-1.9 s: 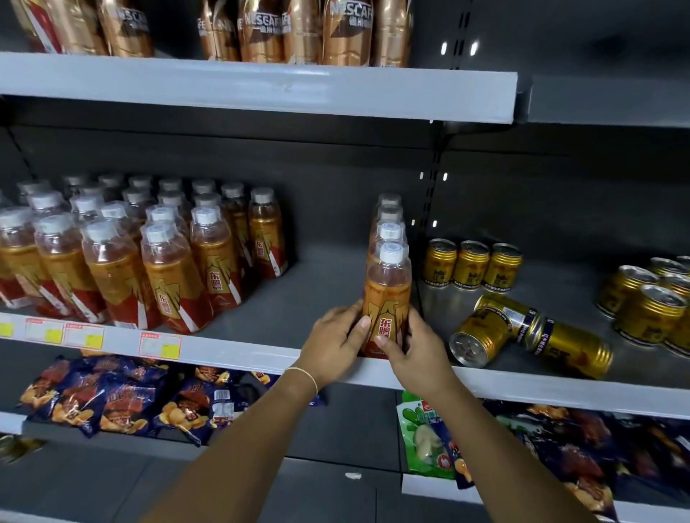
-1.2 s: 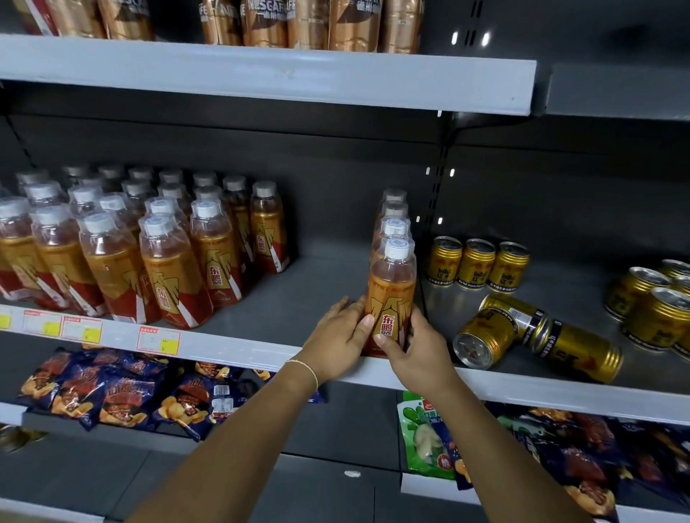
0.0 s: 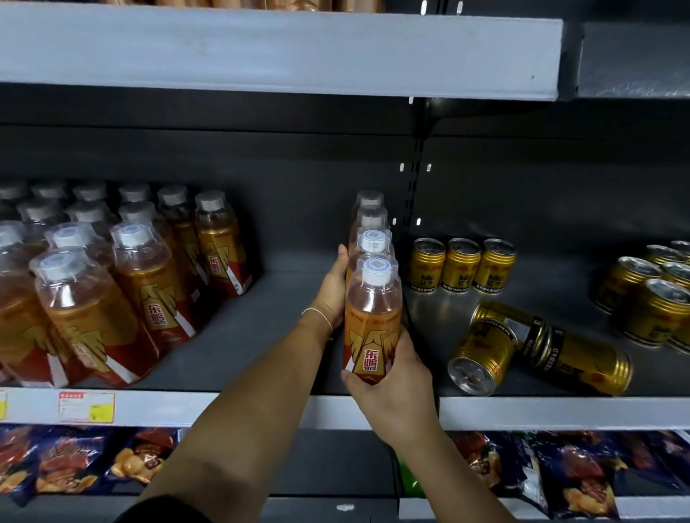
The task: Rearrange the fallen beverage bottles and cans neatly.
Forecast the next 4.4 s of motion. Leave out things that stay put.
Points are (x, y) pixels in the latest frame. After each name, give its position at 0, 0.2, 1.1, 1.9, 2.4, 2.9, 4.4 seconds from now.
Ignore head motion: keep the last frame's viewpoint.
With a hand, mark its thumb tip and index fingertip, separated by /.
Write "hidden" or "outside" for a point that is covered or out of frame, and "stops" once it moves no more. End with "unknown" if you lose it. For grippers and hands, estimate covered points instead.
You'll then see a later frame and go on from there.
amber energy drink bottle: (373, 321) (378, 320) (387, 319) (388, 314) (393, 321) stops
amber energy drink bottle: (360, 270) (367, 270) (373, 268) (374, 278) stops
amber energy drink bottle: (95, 319) (95, 319) (95, 319) (95, 319) (95, 319) (106, 315) (300, 253)
left hand: (344, 248)/(373, 258) (349, 248)/(378, 259) (348, 255)/(382, 265) (346, 304)/(357, 301) (169, 319)/(181, 298) (31, 347)/(52, 321) (256, 304)/(279, 272)
right hand: (342, 368)/(390, 318) (346, 366)/(394, 318) (355, 368)/(399, 321) (354, 370)/(410, 313) (211, 332)/(234, 281) (78, 360)/(136, 316) (286, 285)/(311, 270)

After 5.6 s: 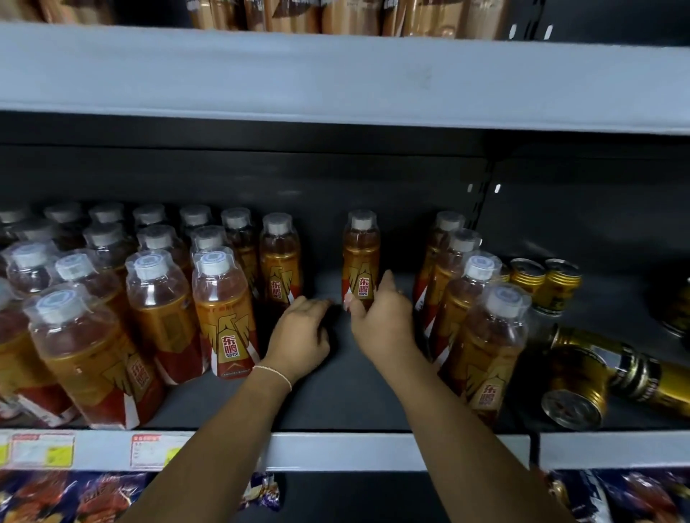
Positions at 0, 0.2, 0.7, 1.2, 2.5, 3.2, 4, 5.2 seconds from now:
amber energy drink bottle: (225, 315) (225, 315) (225, 315) (225, 315) (225, 315) (224, 317) (326, 313) (364, 282)
left hand: (316, 329)/(327, 301) (373, 317)/(379, 311) (474, 329)/(449, 298) (474, 328)/(455, 313) (434, 310)/(417, 290) (199, 361)/(203, 325) (299, 318)/(312, 322) (345, 292)/(354, 295)
right hand: (351, 292)/(383, 273) (375, 282)/(394, 245) (541, 247)/(536, 225) (538, 323)/(480, 309) (572, 293)/(567, 265) (253, 347)/(270, 310) (319, 362)/(324, 321) (359, 324)/(383, 293)

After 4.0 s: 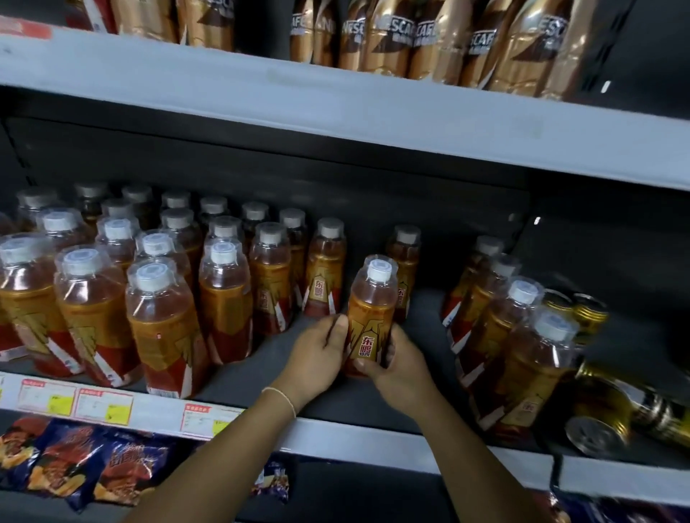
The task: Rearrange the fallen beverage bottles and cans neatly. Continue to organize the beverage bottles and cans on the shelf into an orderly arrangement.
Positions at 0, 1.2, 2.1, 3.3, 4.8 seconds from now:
amber energy drink bottle: (402, 270) (402, 270) (402, 270) (402, 270) (403, 242)
amber energy drink bottle: (370, 316) (404, 292) (408, 283) (408, 283) (403, 266)
amber energy drink bottle: (325, 267) (325, 267) (326, 265) (386, 327) (402, 321)
left hand: (345, 317)/(353, 323) (383, 299)/(390, 303) (292, 327)/(294, 287) (370, 337)/(367, 347) (384, 276)/(402, 286)
right hand: (356, 361)/(364, 323) (391, 331)/(416, 305) (316, 305)/(337, 284) (371, 374)/(385, 337) (378, 362)/(416, 324)

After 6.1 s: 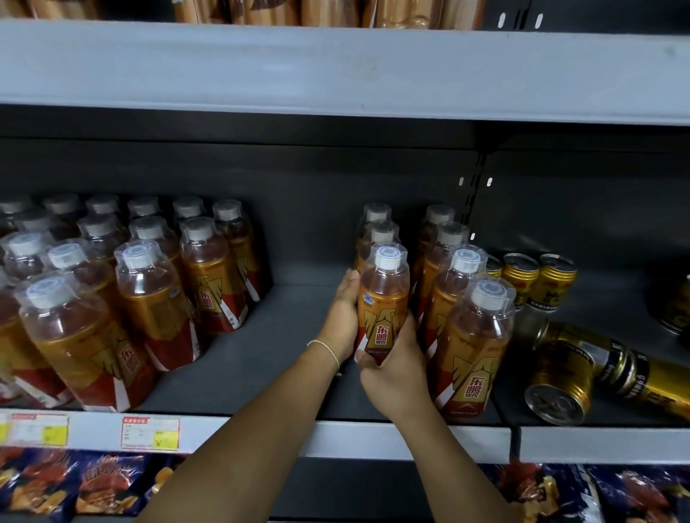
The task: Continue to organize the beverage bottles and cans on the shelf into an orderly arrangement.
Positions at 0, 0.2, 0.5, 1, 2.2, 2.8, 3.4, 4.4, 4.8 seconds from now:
amber energy drink bottle: (212, 275) (212, 275) (212, 275) (212, 275) (319, 337) (379, 341) (385, 341) stops
left hand: (357, 273)/(361, 273) (356, 273)/(363, 275) (336, 282)/(338, 277) (203, 325)/(205, 293) (316, 392)/(307, 354) (377, 396)/(367, 357) (376, 392)/(363, 344) (337, 353)/(330, 319) (187, 340)/(197, 319)
right hand: (357, 355)/(400, 306) (357, 356)/(403, 307) (355, 337)/(406, 286) (239, 312)/(262, 277) (318, 376)/(325, 338) (382, 386)/(397, 351) (388, 389)/(405, 356) (375, 371)/(393, 327) (251, 344)/(262, 308)

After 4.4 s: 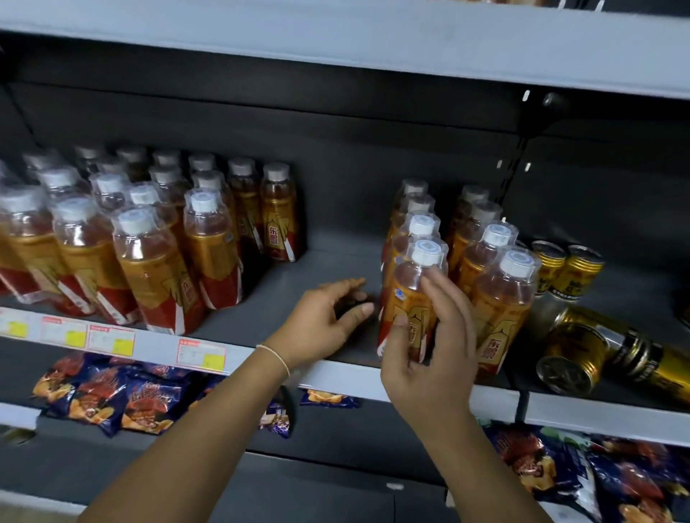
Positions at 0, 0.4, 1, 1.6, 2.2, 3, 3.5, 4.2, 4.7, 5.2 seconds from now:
amber energy drink bottle: (156, 272) (156, 272) (149, 269) (192, 279) (312, 269) (337, 219) (338, 213) (334, 212) (322, 190) (322, 190)
left hand: (368, 305)/(364, 277) (239, 279)/(247, 263) (103, 297)/(120, 293) (146, 308)/(167, 285) (290, 306)/(289, 299) (320, 267)/(316, 266) (308, 259)/(317, 252) (298, 258)/(308, 236) (270, 233)/(257, 205) (264, 234)/(251, 205)
right hand: (407, 315)/(427, 279) (294, 288)/(305, 259) (151, 300)/(184, 269) (169, 322)/(217, 274) (319, 312)/(339, 270) (323, 242)/(347, 241) (332, 237)/(358, 235) (332, 245)/(361, 237) (265, 220)/(288, 220) (278, 242)/(291, 227)

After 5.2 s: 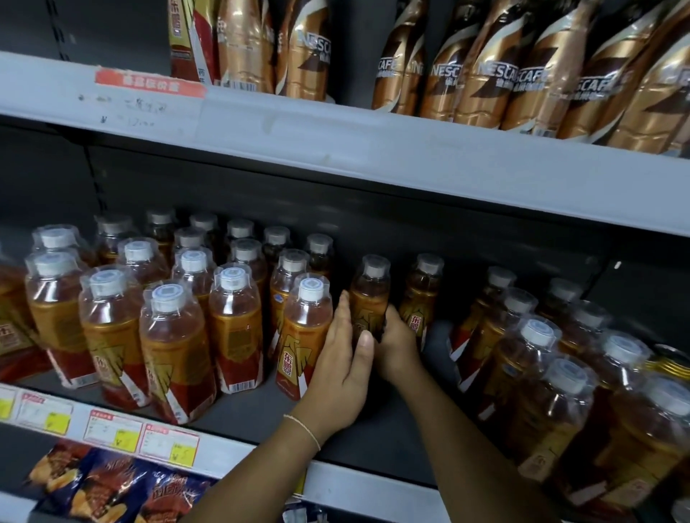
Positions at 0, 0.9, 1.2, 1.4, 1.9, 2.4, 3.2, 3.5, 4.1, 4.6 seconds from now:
amber energy drink bottle: (369, 299) (418, 337) (422, 329) (420, 326) (420, 325) (420, 323) stops
amber energy drink bottle: (303, 336) (303, 336) (303, 336) (303, 336) (303, 336) (303, 336) (307, 335) (319, 349) (408, 372) (426, 363)
left hand: (368, 333)/(343, 292) (399, 375)/(399, 338) (402, 368)/(399, 330) (399, 362)/(398, 327) (398, 360)/(395, 322) (399, 360)/(396, 323) (271, 349)/(279, 320) (291, 389)/(289, 338) (392, 413)/(387, 357) (406, 401)/(398, 352)
right hand: (356, 327)/(367, 310) (411, 372)/(435, 341) (417, 362)/(440, 338) (415, 358)/(438, 337) (419, 366)/(432, 342) (420, 366)/(435, 341) (286, 375)/(322, 336) (308, 393)/(330, 349) (400, 422)/(421, 369) (421, 400)/(439, 363)

